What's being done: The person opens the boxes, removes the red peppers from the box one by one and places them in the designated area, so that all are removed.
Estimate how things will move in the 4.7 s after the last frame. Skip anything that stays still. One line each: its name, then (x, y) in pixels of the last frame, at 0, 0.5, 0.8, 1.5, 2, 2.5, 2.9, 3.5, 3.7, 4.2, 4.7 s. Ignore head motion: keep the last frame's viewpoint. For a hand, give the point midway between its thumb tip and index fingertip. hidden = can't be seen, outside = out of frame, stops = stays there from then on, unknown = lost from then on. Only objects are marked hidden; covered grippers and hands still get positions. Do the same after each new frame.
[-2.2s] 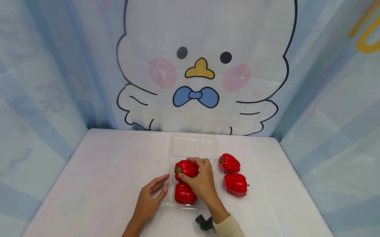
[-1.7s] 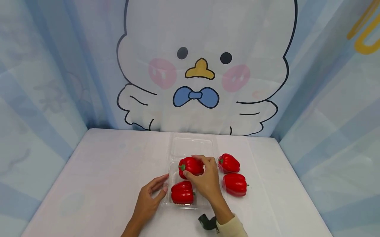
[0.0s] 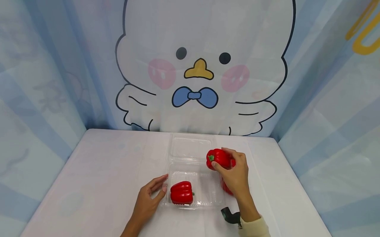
red bell pepper: (219, 159) (231, 157) (238, 157) (253, 157) (259, 160) (260, 165) stops
right hand: (219, 156) (231, 154) (238, 153) (254, 153) (260, 157) (260, 161) (260, 162) (260, 159) (258, 157) (240, 163) (228, 173)

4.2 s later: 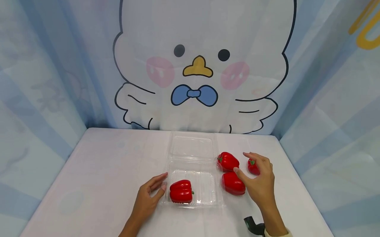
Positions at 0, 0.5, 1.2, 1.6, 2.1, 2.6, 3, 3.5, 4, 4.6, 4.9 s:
red bell pepper: (181, 192) (181, 192) (181, 192) (181, 192) (181, 192) (181, 192) (180, 192) (179, 190) (178, 190) (188, 179) (195, 175)
right hand: (240, 161) (228, 172) (224, 181) (210, 185) (194, 189) (181, 190) (177, 188) (182, 184) (179, 186) (191, 176) (197, 173)

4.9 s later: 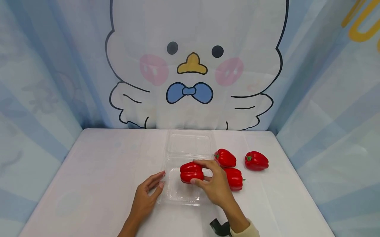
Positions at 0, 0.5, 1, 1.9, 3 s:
red bell pepper: (192, 172) (202, 168) (213, 166) (237, 164) (260, 172)
right hand: (194, 170) (205, 166) (216, 163) (240, 160) (264, 167)

